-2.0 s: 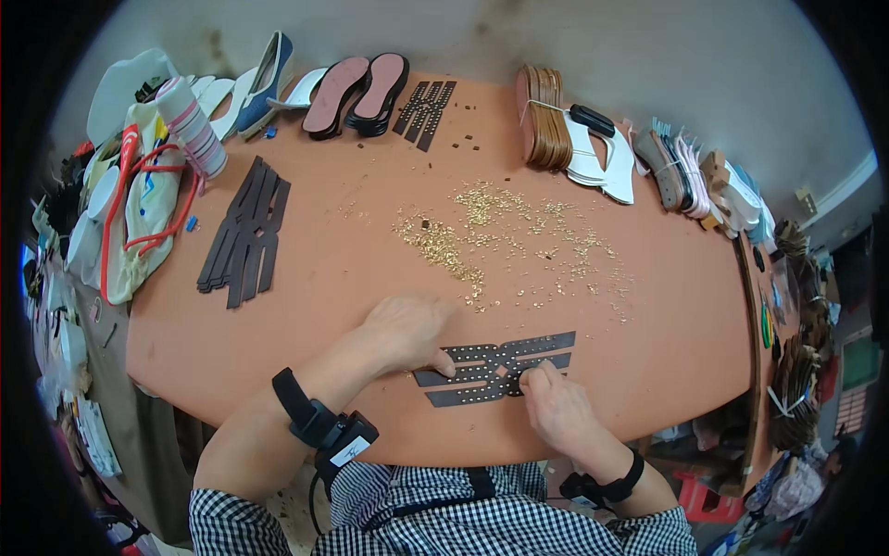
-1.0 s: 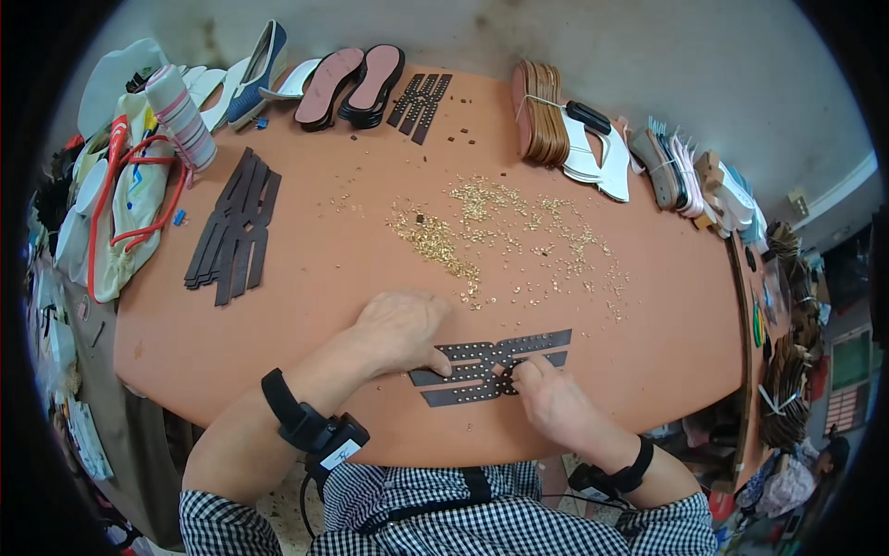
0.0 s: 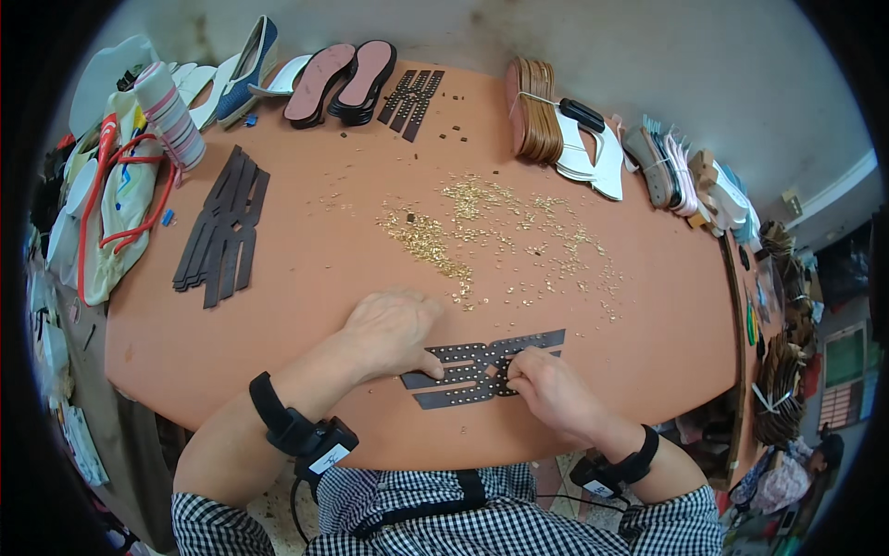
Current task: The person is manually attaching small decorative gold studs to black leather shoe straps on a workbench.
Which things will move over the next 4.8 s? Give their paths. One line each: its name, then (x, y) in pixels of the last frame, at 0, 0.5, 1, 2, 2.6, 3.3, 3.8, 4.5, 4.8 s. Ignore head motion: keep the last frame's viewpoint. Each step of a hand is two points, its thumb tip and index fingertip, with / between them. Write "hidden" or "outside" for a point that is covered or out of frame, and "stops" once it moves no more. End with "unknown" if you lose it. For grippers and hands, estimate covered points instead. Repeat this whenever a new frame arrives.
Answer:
left hand: (436, 371)/(416, 328) (436, 371)/(417, 326) (437, 374)/(420, 326) (434, 367)/(413, 331) (422, 362)/(394, 331) stops
right hand: (515, 380)/(517, 376) (515, 386)/(518, 379) (517, 384)/(521, 381) (510, 370)/(517, 368) (500, 256)/(499, 252) (498, 254)/(502, 256) (525, 376)/(527, 370) (520, 385)/(523, 375) (519, 384)/(522, 375)

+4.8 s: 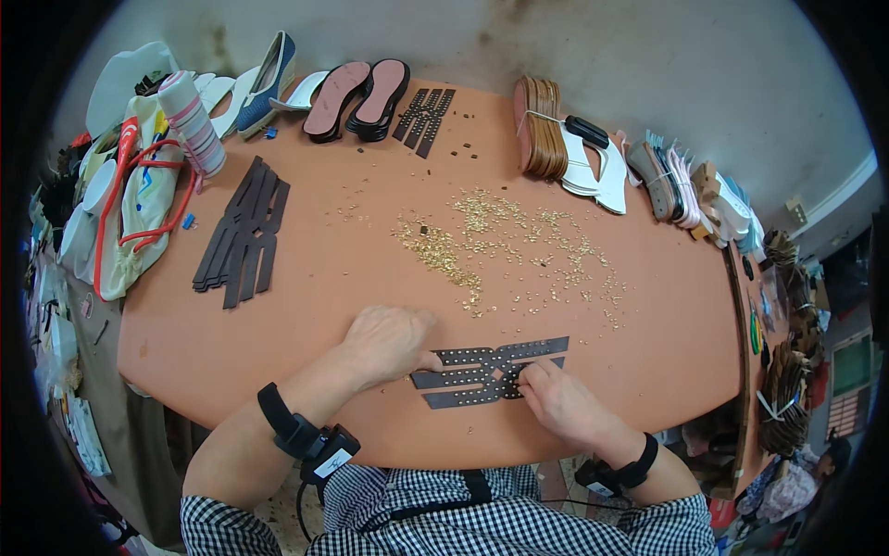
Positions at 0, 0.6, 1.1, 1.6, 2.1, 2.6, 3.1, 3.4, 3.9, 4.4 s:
right hand: (525, 388)/(528, 380) (517, 386)/(522, 381) (517, 270)/(519, 270) (518, 267)/(518, 262) (516, 273)/(523, 275) (536, 390)/(538, 384) (535, 393)/(537, 386) (538, 392)/(539, 386) (532, 385)/(536, 380) (529, 383)/(533, 379)

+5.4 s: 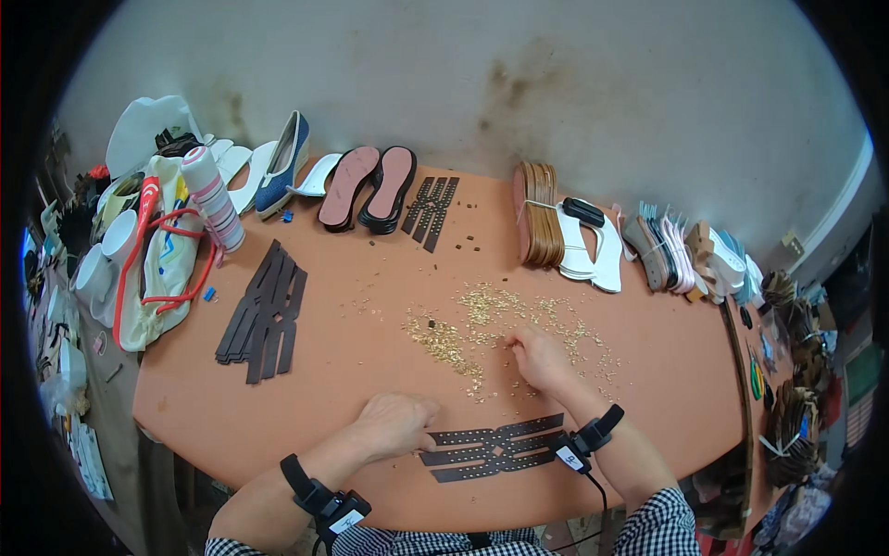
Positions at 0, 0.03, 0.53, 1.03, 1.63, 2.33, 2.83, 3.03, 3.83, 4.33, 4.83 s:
right hand: (519, 347)/(512, 344) (518, 347)/(511, 344) (520, 340)/(517, 336) (522, 335)/(519, 336) (514, 337)/(517, 337) (506, 336)/(509, 332) (510, 336)/(512, 330) (532, 400)/(537, 394) (536, 461)/(539, 457) stops

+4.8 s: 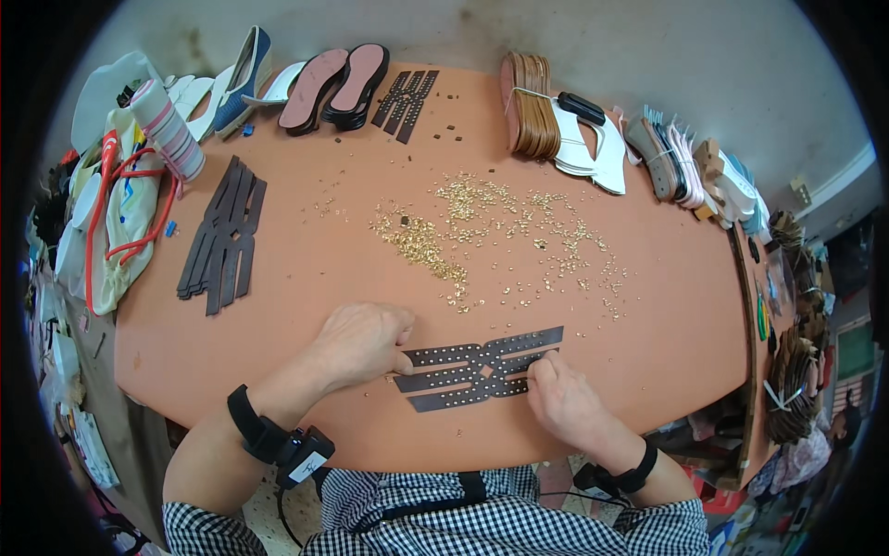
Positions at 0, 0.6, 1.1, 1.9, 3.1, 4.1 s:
left hand: (402, 368)/(390, 344) (404, 368)/(390, 343) (406, 374)/(390, 347) (378, 350)/(383, 333) (387, 383)/(375, 346) (388, 373)/(377, 345)
right hand: (534, 385)/(537, 376) (531, 385)/(533, 376) (523, 383)/(528, 376) (498, 248)/(499, 243) (545, 384)/(548, 376) (541, 381)/(543, 377)

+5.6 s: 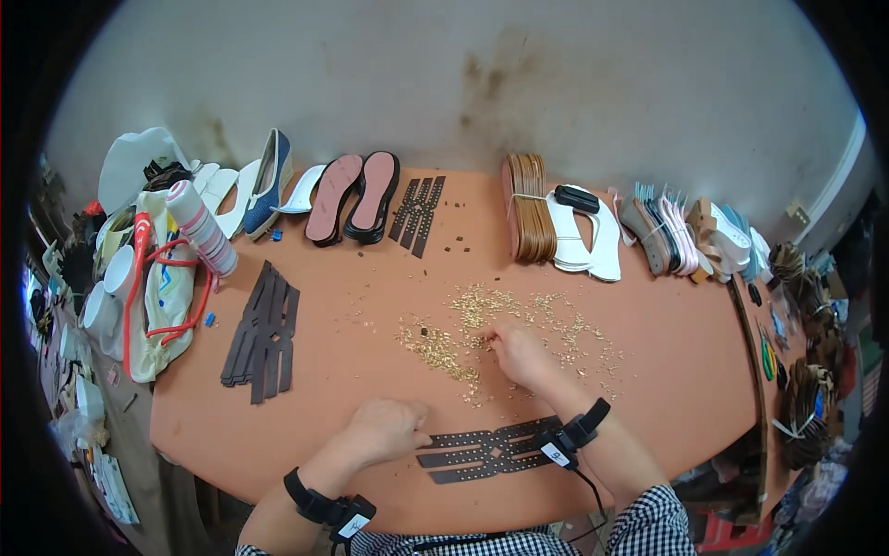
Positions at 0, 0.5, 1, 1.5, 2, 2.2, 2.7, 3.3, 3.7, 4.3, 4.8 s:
right hand: (496, 342)/(489, 339) (501, 342)/(500, 339) (500, 341)/(501, 336) (496, 336)/(498, 333) (548, 426)/(553, 423) (550, 448)/(553, 443) (546, 450)/(550, 442) (548, 447)/(550, 441) (540, 444)/(545, 438) (503, 356)/(503, 355) (496, 350)/(499, 348)

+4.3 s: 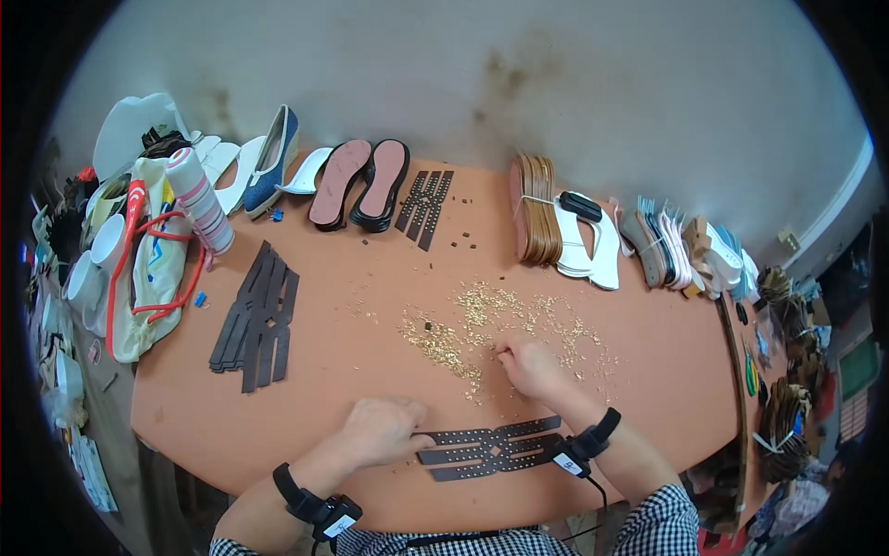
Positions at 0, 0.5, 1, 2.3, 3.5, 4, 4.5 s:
right hand: (503, 356)/(502, 356) (497, 350)/(499, 348) (495, 349)/(494, 343) (542, 444)/(544, 442) stops

